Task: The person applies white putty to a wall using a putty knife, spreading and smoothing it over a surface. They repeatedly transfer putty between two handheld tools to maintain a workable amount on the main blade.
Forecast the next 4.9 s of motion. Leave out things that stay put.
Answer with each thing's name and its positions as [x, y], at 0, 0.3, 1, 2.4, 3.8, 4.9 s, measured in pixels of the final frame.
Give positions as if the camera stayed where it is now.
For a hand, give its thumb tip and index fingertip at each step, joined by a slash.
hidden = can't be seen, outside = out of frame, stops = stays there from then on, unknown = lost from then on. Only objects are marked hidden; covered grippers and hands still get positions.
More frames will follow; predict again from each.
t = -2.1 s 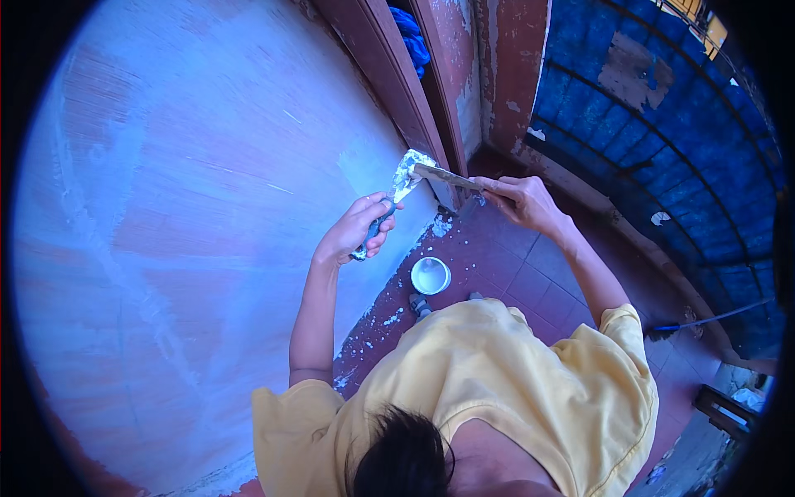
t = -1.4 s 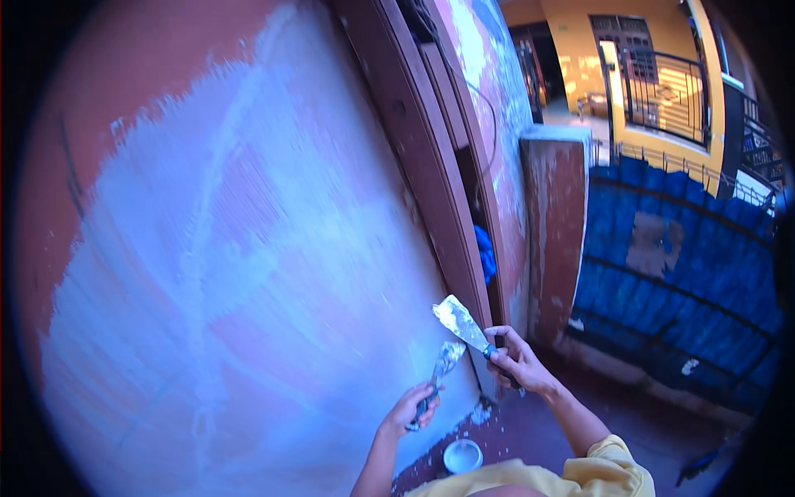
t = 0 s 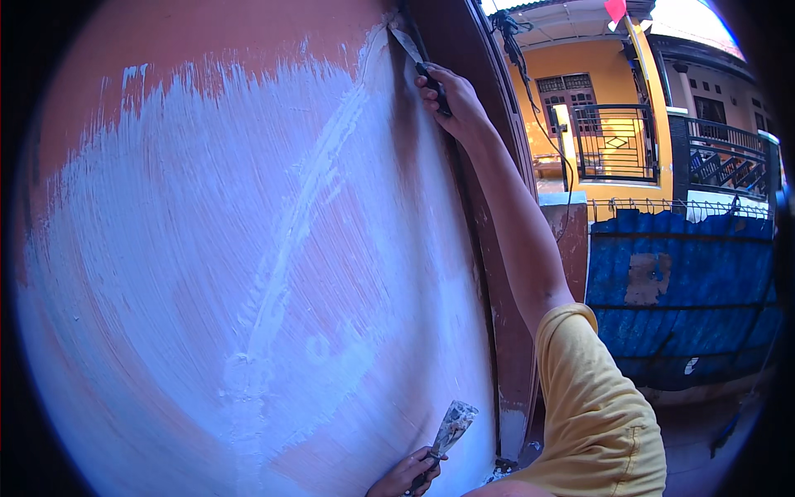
putty knife with black handle: [419, 62] [425, 54] [417, 45] [422, 30] [414, 54] [443, 24]
right hand: [431, 66]/[423, 66] [430, 64]/[432, 58] [429, 65]/[423, 45] [437, 26]/[423, 16] [426, 77]/[422, 53] [457, 33]/[444, 18]

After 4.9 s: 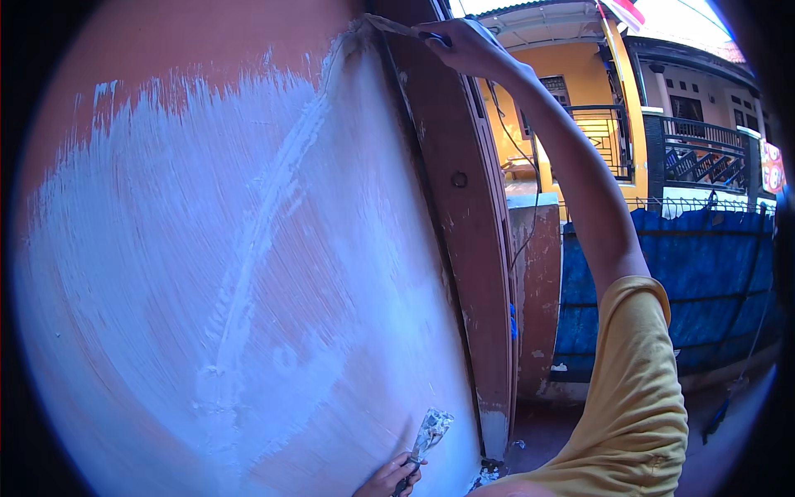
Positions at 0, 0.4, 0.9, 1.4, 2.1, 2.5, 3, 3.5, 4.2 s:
putty knife with black handle: [410, 31] [390, 41] [408, 30] [394, 53] [393, 42] [397, 68] [371, 82] [377, 81] [384, 58]
right hand: [423, 40]/[411, 25] [406, 42]/[392, 31] [425, 32]/[410, 22] [421, 58]/[406, 46] [414, 41]/[401, 33] [413, 87]/[408, 68] [385, 109]/[376, 81] [401, 102]/[386, 79] [399, 60]/[389, 50]

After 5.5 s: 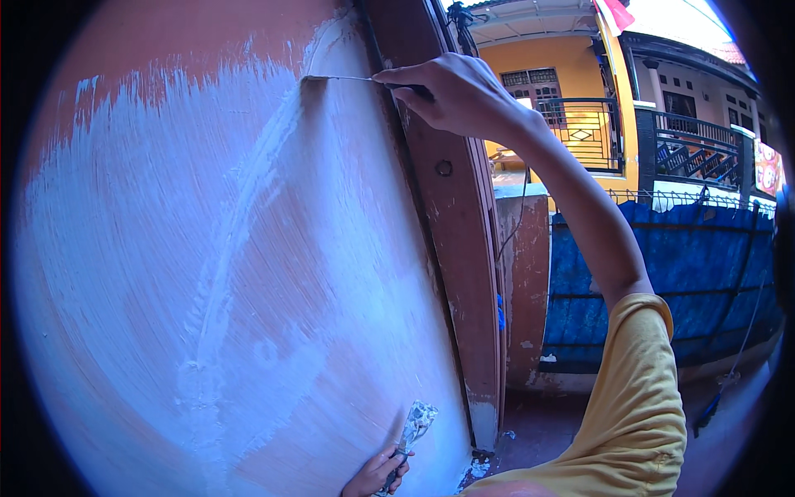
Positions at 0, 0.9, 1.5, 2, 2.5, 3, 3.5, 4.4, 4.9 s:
putty knife with black handle: [366, 80] [353, 100] [376, 82] [349, 90] [364, 73] [350, 109] [357, 108] [377, 95] [357, 82]
right hand: [411, 88]/[392, 78] [384, 128]/[364, 104] [406, 106]/[387, 82] [379, 108]/[358, 89] [389, 84]/[371, 68] [393, 138]/[369, 109] [383, 141]/[367, 113] [401, 126]/[382, 97] [388, 91]/[373, 79]

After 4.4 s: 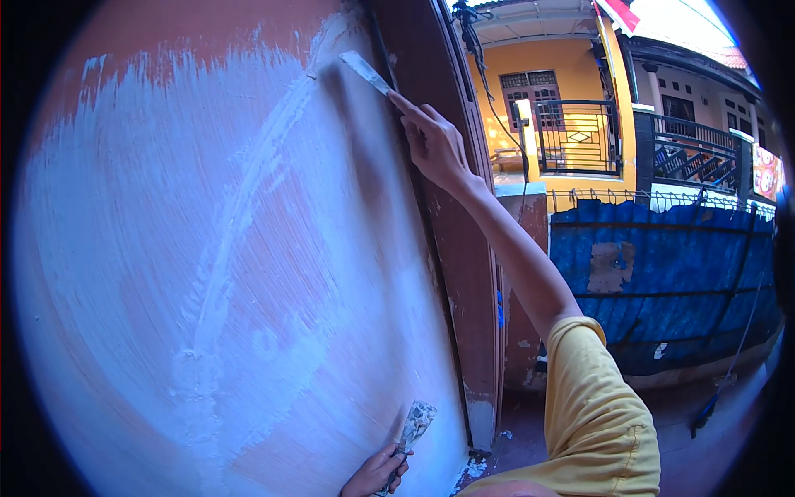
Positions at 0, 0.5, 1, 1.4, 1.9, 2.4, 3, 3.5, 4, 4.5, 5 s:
putty knife with black handle: [383, 87] [363, 73] [384, 57] [368, 68] [359, 92] [362, 107] [360, 102] [364, 75] [346, 112] [355, 79] [360, 94]
right hand: [406, 118]/[387, 89] [394, 82]/[380, 71] [402, 57]/[394, 47] [386, 67]/[378, 56] [401, 95]/[383, 86] [389, 137]/[374, 110] [387, 134]/[368, 104] [392, 86]/[379, 73] [373, 118]/[361, 106] [384, 79]/[371, 73] [379, 106]/[368, 91]

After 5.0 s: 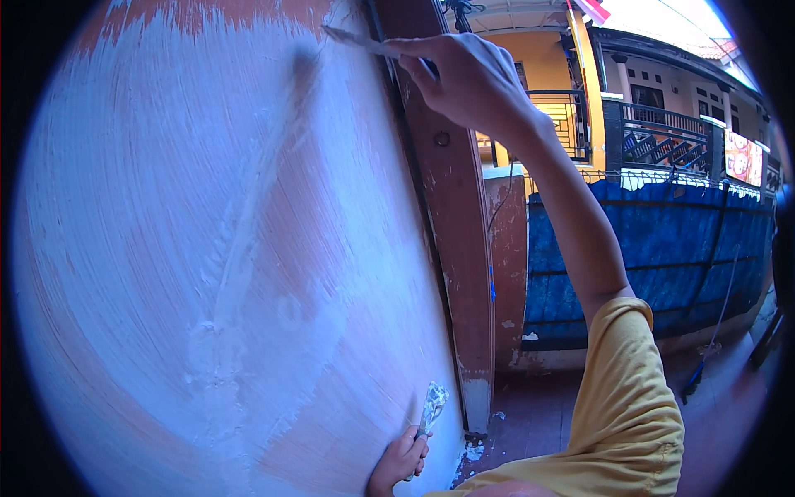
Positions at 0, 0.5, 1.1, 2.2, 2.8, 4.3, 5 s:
putty knife with black handle: [383, 50] [371, 53] [360, 86] [386, 60] [350, 70] [390, 25] [375, 74]
right hand: [403, 62]/[390, 49] [408, 64]/[392, 52] [385, 118]/[373, 89] [403, 95]/[395, 65] [377, 100]/[361, 70] [413, 35]/[400, 26] [417, 103]/[396, 80]

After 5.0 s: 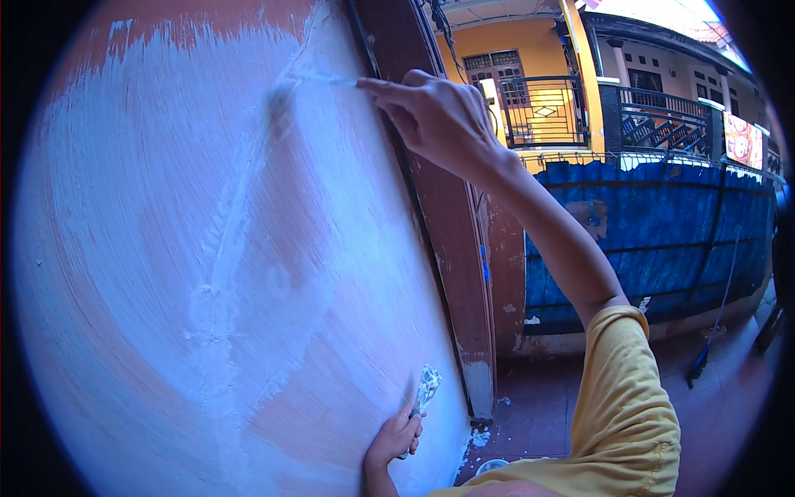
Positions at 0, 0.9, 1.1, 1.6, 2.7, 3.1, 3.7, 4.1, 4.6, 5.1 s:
putty knife with black handle: [348, 82] [319, 111] [334, 94] [349, 70] [347, 61] [351, 75] [332, 90] [332, 86] [365, 39] [340, 66]
right hand: [386, 103]/[366, 85] [344, 141]/[327, 113] [363, 117]/[347, 96] [376, 84]/[368, 77] [366, 65]/[364, 57] [384, 89]/[371, 81] [354, 116]/[343, 95] [356, 109]/[340, 87] [390, 41]/[380, 33] [360, 68]/[356, 64]

